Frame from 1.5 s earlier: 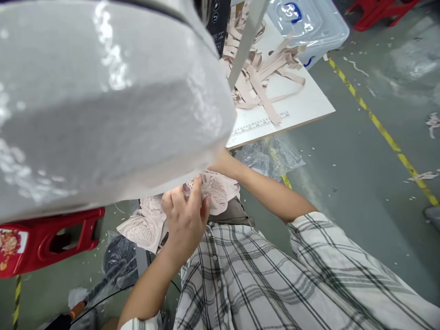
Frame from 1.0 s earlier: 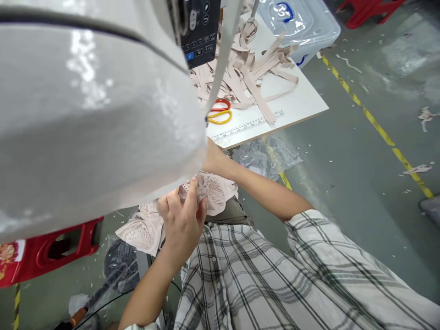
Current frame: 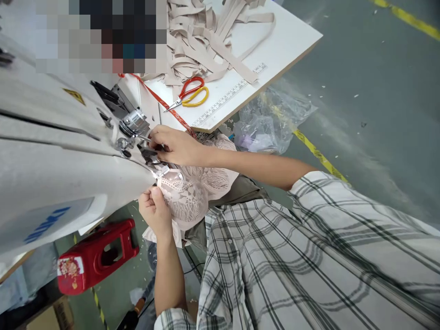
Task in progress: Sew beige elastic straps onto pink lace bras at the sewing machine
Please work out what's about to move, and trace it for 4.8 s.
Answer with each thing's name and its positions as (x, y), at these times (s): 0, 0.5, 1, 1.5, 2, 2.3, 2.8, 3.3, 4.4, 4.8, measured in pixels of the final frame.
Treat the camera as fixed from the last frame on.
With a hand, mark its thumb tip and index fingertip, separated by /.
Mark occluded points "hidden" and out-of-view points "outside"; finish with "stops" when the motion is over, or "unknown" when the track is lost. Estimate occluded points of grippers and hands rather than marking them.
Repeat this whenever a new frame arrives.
pink lace bra: (184, 194) (190, 192) (228, 206) (220, 190) (210, 188) (208, 220) (218, 222) (230, 194) (220, 217) (205, 222)
beige elastic strap: (155, 147) (155, 137) (167, 159) (238, 140) (215, 179) (198, 208) (202, 210) (201, 220) (195, 219) (187, 214)
left hand: (154, 188)/(158, 191) (163, 182)/(157, 185) (208, 208)/(217, 204) unknown
right hand: (156, 153)/(154, 153) (160, 151)/(157, 151) (168, 165)/(174, 161) (235, 114)/(246, 116) (238, 115)/(242, 117) (202, 210)/(206, 203) (201, 207)/(204, 208) (214, 232)/(214, 233) (201, 219)/(197, 225) (191, 212)/(189, 214)

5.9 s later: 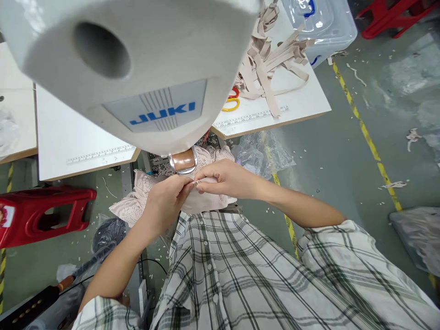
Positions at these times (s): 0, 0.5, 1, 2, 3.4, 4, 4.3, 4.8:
pink lace bra: (206, 200) (199, 187) (197, 184) (206, 173) (205, 172) (185, 220) (163, 211) (180, 198)
beige elastic strap: (198, 182) (191, 160) (191, 153) hidden hidden (162, 187) (147, 182) (172, 174)
left hand: (191, 184)/(194, 185) (174, 175)/(181, 167) (173, 175)/(181, 163) (180, 169)/(183, 159) (174, 172)/(174, 160) (156, 194)/(162, 197) (139, 195)/(144, 196) (170, 184)/(174, 185)
right hand: (199, 186)/(195, 189) (192, 161)/(194, 168) (192, 163)/(184, 156) unknown

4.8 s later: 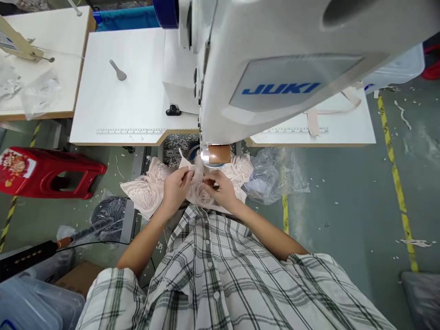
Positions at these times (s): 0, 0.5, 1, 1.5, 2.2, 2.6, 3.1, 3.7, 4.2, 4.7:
pink lace bra: (198, 188) (208, 191) (216, 188) (225, 191) (211, 196) (209, 192) (206, 193) (219, 188) (229, 190) (242, 199)
red and yellow scissors: (282, 105) (282, 105) (282, 105) (270, 101) (227, 189) (231, 193) (222, 191) (261, 162) (290, 100) (290, 100)
beige elastic strap: (196, 163) (204, 171) hidden hidden hidden hidden hidden hidden hidden hidden
left hand: (193, 172)/(195, 174) (202, 173)/(205, 179) (203, 169)/(201, 179) (207, 169)/(201, 180) (206, 174)/(210, 183) (204, 169)/(201, 180) (201, 169)/(201, 179) (191, 166)/(194, 161) (208, 171)/(201, 172) (232, 169)/(227, 181)
right hand: (200, 182)/(198, 179) (206, 175)/(205, 174) (228, 161)/(220, 158) (273, 106)/(271, 97) (226, 196)/(225, 181) (231, 202)/(230, 186) (220, 197)/(218, 181) (258, 165)/(257, 155) (242, 181)/(231, 168) (256, 177)/(236, 185)

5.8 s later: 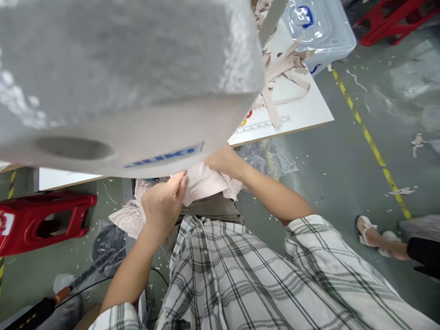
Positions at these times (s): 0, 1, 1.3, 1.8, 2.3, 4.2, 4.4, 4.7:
pink lace bra: (205, 183) (202, 184) (199, 186) (200, 184) (204, 184) (199, 206) (242, 210) (236, 233)
red and yellow scissors: (245, 117) (245, 117) (245, 117) (245, 117) (245, 117) (245, 117) (245, 117) (246, 101)
left hand: (183, 179)/(182, 172) (179, 180)/(179, 172) (173, 181)/(175, 176) (179, 181)/(182, 174) (180, 179)/(183, 174) (137, 184)/(143, 186) (198, 195)/(188, 178) (239, 223)/(229, 229)

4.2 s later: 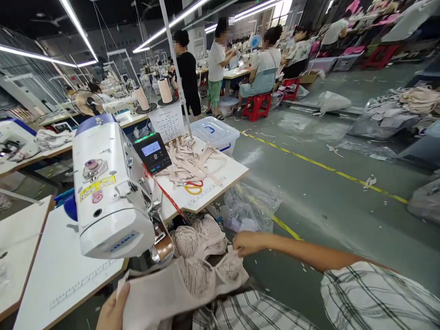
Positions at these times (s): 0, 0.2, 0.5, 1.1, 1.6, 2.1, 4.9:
pink lace bra: (189, 280) (217, 265) (222, 293) (201, 286) (210, 296) (201, 287) (181, 264)
beige elastic strap: hidden hidden hidden (203, 161) (197, 255) (199, 248) (176, 245)
left hand: (130, 274)/(136, 276) (180, 265)/(172, 252) (218, 279)/(218, 292) (181, 264)/(184, 273) (199, 271)/(199, 292) (183, 268)/(184, 285) (163, 253)/(169, 247)

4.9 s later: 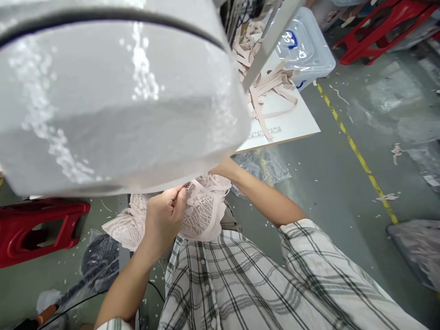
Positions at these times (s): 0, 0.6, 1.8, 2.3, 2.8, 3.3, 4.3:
pink lace bra: (203, 209) (202, 203) (209, 196) (212, 195) (214, 194) (200, 197) (196, 194)
beige elastic strap: (201, 186) hidden hidden hidden hidden hidden (193, 160)
left hand: (184, 190)/(190, 184) (175, 195)/(180, 187) (200, 202)/(191, 183) (199, 198)/(194, 178) (198, 197)/(194, 178) (174, 188)/(173, 179) (173, 191)/(164, 184)
right hand: (186, 158)/(190, 158) (181, 155)/(179, 152) (185, 156)/(185, 156) unknown

